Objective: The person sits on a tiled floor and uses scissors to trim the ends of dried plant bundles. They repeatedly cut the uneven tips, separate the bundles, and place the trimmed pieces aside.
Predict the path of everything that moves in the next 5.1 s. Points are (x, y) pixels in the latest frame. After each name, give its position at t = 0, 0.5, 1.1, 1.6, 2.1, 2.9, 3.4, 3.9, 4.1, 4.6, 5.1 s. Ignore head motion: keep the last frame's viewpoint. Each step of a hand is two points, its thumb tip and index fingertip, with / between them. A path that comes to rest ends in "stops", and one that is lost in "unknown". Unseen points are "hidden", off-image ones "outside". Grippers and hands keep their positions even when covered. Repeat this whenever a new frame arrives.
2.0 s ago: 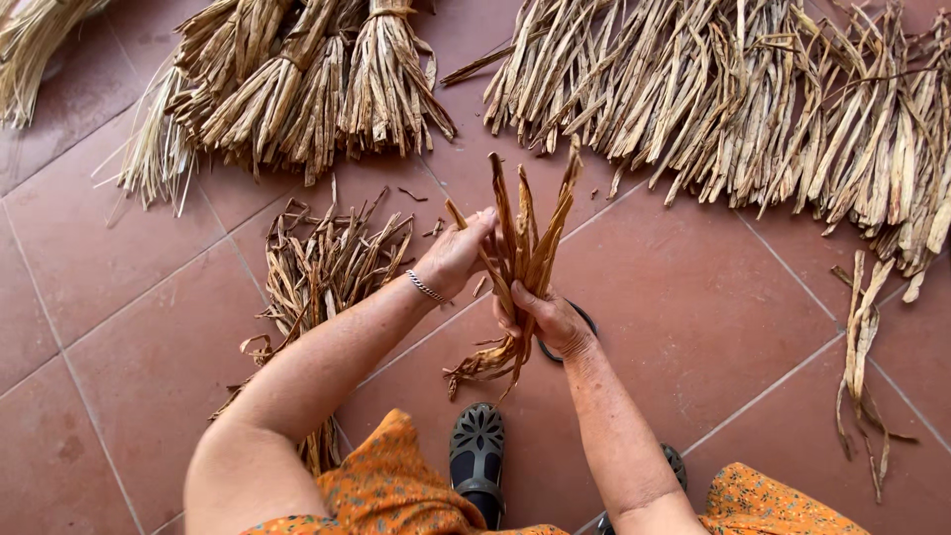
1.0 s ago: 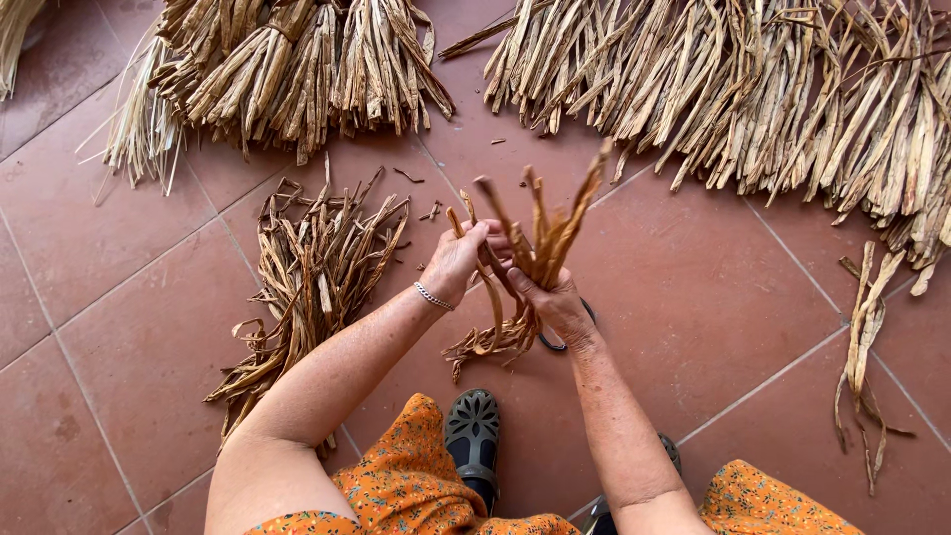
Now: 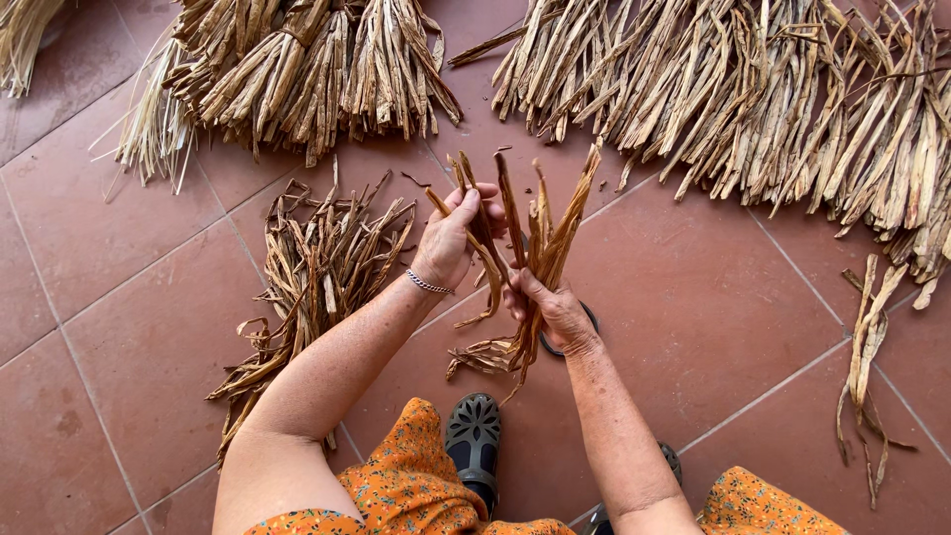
bundle of dried plant stalks: (529, 267) (530, 269) (532, 263) (528, 256) (509, 244) (493, 250) (500, 252) (502, 255) (626, 192) outside (805, 385)
left hand: (470, 191)/(492, 190) (484, 191)/(498, 208) (518, 228)/(520, 227) (517, 225)/(524, 228) (525, 230)/(521, 207) (503, 214)/(511, 214) (501, 183)/(481, 125) (433, 173)/(437, 113) (414, 170)/(426, 151) (437, 215)/(444, 195) (431, 251)/(439, 234)
right hand: (523, 272)/(513, 271) (525, 264)/(511, 259) (535, 255)/(522, 252) (523, 259)/(514, 247) (509, 268)/(501, 251) (482, 289)/(512, 247) (481, 291)/(481, 275) (480, 294)/(475, 275) (608, 257)/(599, 237) outside (782, 368)/(849, 347)

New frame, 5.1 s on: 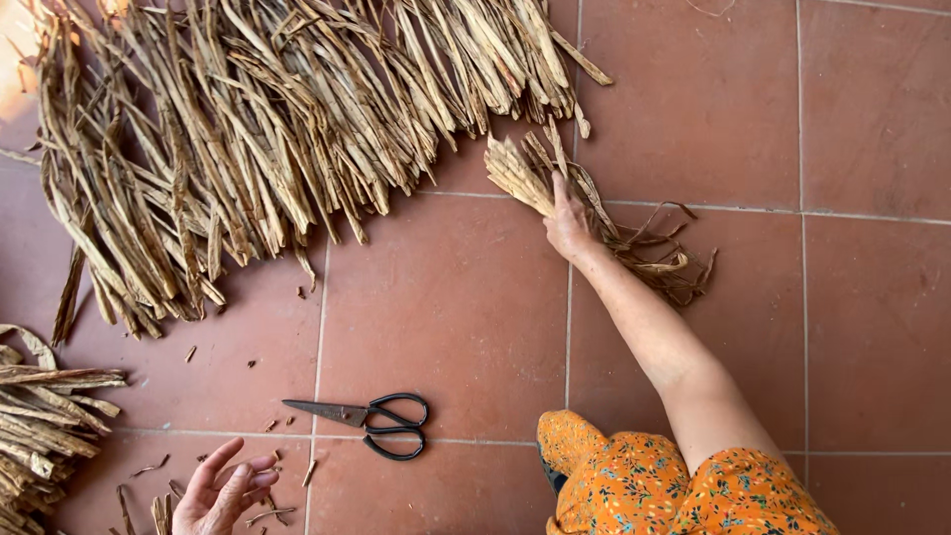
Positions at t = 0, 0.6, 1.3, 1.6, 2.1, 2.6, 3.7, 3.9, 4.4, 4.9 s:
bundle of dried plant stalks: (572, 213) (597, 220) (648, 186) (635, 190) (594, 156) stops
left hand: (240, 473)/(236, 447) (261, 470)/(257, 449) (269, 468)/(269, 453) (270, 471)/(270, 455) (261, 476)/(264, 458) outside outside outside outside outside
right hand: (549, 221)/(559, 168) (558, 222)/(581, 190) (613, 196)/(635, 159) (577, 201)/(593, 158) (553, 189)/(558, 166) (392, 268)/(373, 255) (283, 428)/(278, 424) (285, 430)/(281, 423) (270, 444)/(264, 437) (212, 517)/outside

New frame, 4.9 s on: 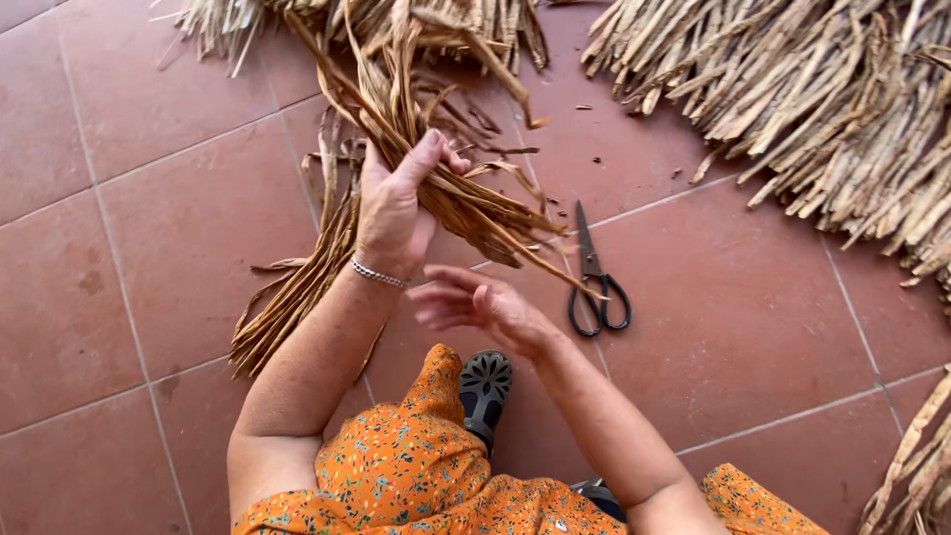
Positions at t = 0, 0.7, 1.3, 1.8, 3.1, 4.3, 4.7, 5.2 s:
bundle of dried plant stalks: (423, 166) (583, 246) (630, 258) (618, 261) (633, 263) (625, 261) (623, 259) (617, 258)
left hand: (431, 136)/(419, 124) (493, 278)/(509, 301) (615, 181)/(624, 183) (598, 178)/(605, 190) (621, 212)/(621, 204) (615, 213)/(612, 213) (605, 194)/(604, 179) (610, 215)/(615, 205)
right hand: (486, 289)/(432, 274) (592, 217)/(580, 208) (618, 250)/(604, 226) (607, 260)/(594, 229) (619, 251)/(623, 227) (616, 244)/(617, 234) (628, 242)/(617, 223) (627, 241)/(615, 225)

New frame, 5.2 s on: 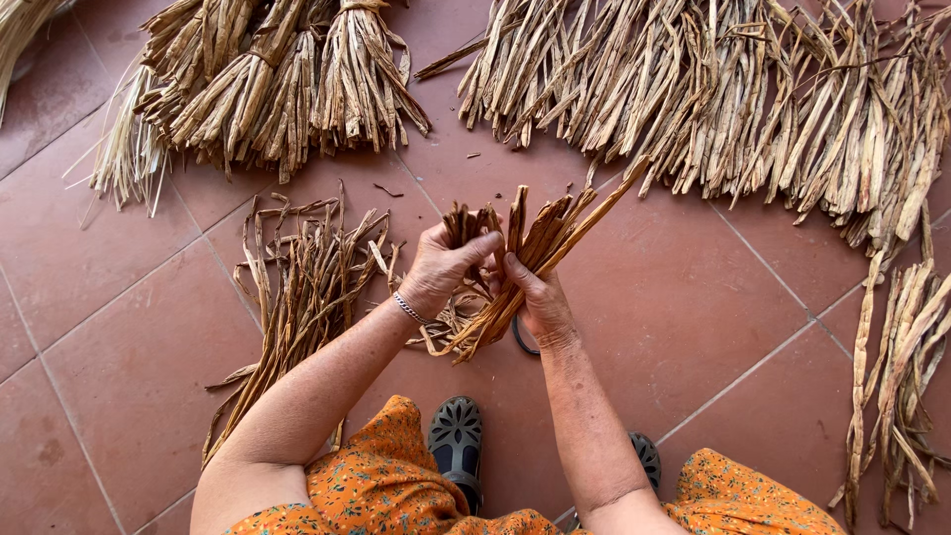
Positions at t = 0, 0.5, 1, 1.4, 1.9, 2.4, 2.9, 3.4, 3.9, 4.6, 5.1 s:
bundle of dried plant stalks: (508, 272) (507, 272) (502, 271) (499, 274) (486, 272) (490, 276) (456, 251) (481, 270) (482, 270) (485, 277) (475, 270)
left hand: (488, 236)/(493, 227) (490, 232)/(492, 212) (469, 217)/(482, 215) (505, 239)/(499, 215) (481, 229)/(486, 226) (494, 243)/(502, 244) (469, 207)/(465, 192) (489, 228)/(488, 223) (484, 226)/(489, 225) (503, 257)/(507, 242) (482, 230)/(486, 226)
right hand: (511, 255)/(501, 245) (508, 261)/(512, 248) (518, 249)/(513, 245) (493, 267)/(497, 253) (519, 248)/(515, 242) (516, 248)/(509, 240) (546, 237)/(522, 227) (510, 251)/(490, 243) (502, 254)/(484, 242) (521, 245)/(488, 240) (507, 256)/(491, 228)

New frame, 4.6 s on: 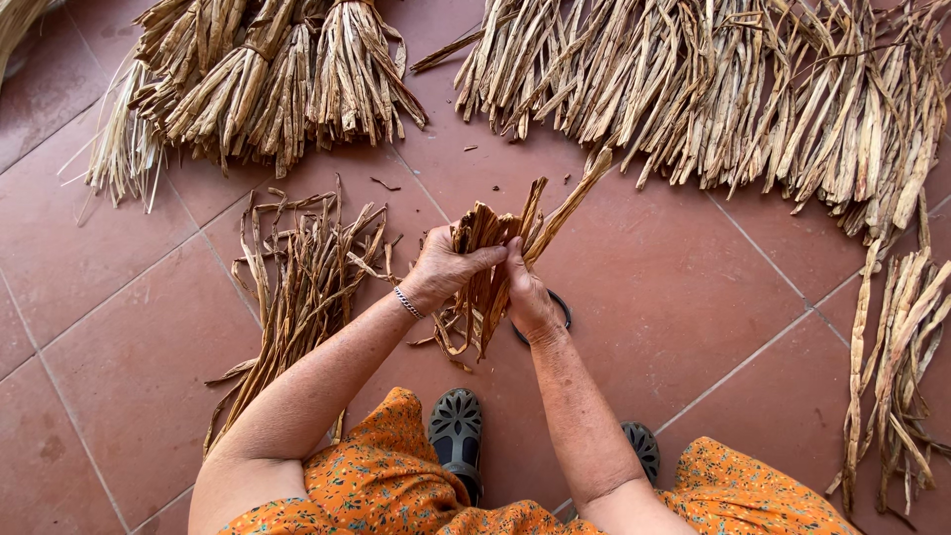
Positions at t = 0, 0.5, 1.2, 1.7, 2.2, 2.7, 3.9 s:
bundle of dried plant stalks: (483, 270) (472, 265) (474, 275) (464, 259) (456, 250) (459, 226) (436, 294)
left hand: (500, 251)/(504, 236) (478, 223)/(483, 219) (496, 255)/(503, 239) (471, 228)/(478, 221) (455, 206)/(465, 192) (471, 194)/(461, 160) (293, 322)/(300, 318)
right hand: (518, 238)/(486, 234) (504, 250)/(488, 221) (485, 273)/(472, 261) (507, 248)/(501, 218) (498, 255)/(487, 227) (460, 286)/(480, 199) (501, 275)/(496, 266)

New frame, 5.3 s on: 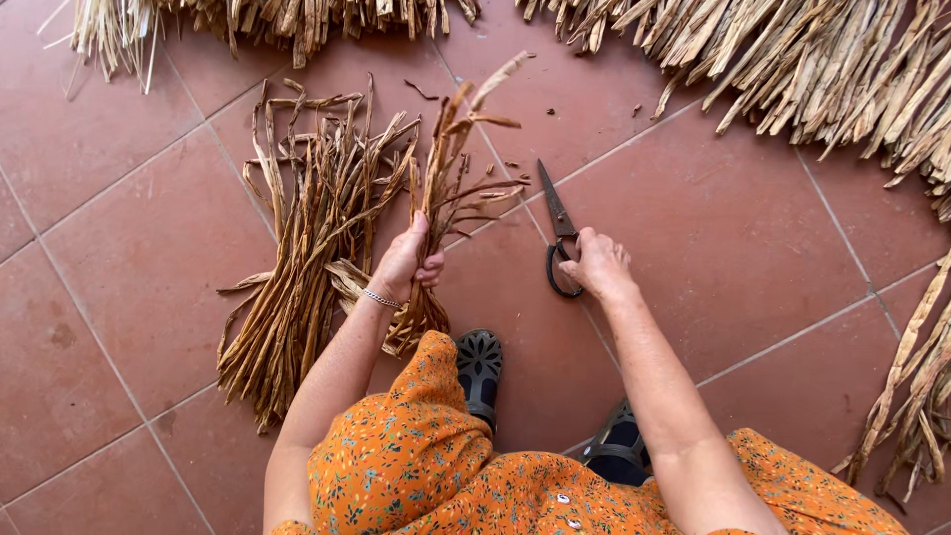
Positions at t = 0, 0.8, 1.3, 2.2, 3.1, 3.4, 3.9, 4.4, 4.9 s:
bundle of dried plant stalks: (426, 230) (383, 218) (389, 223) (440, 249) (439, 247) (451, 258) (403, 224) (378, 225) (390, 232)
black-handled scissors: (563, 233) (523, 257) (483, 260) (541, 198) (550, 230) (550, 224) (567, 210) (511, 251) (519, 241)
left hand: (417, 211)/(439, 240) (390, 209)/(410, 212) (397, 216)/(421, 223) (463, 258)/(466, 248) (459, 254)/(450, 243) (472, 268)/(459, 244) (414, 230)/(421, 239) (378, 230)/(398, 235) (391, 237)/(406, 259)
right hand: (565, 266)/(582, 247) (544, 264)/(513, 258) (485, 272)/(480, 264) (518, 234)/(554, 181) (565, 225)/(540, 232) (564, 218)/(536, 226) (578, 217)/(544, 207) (525, 244)/(501, 249) (523, 235)/(505, 244)

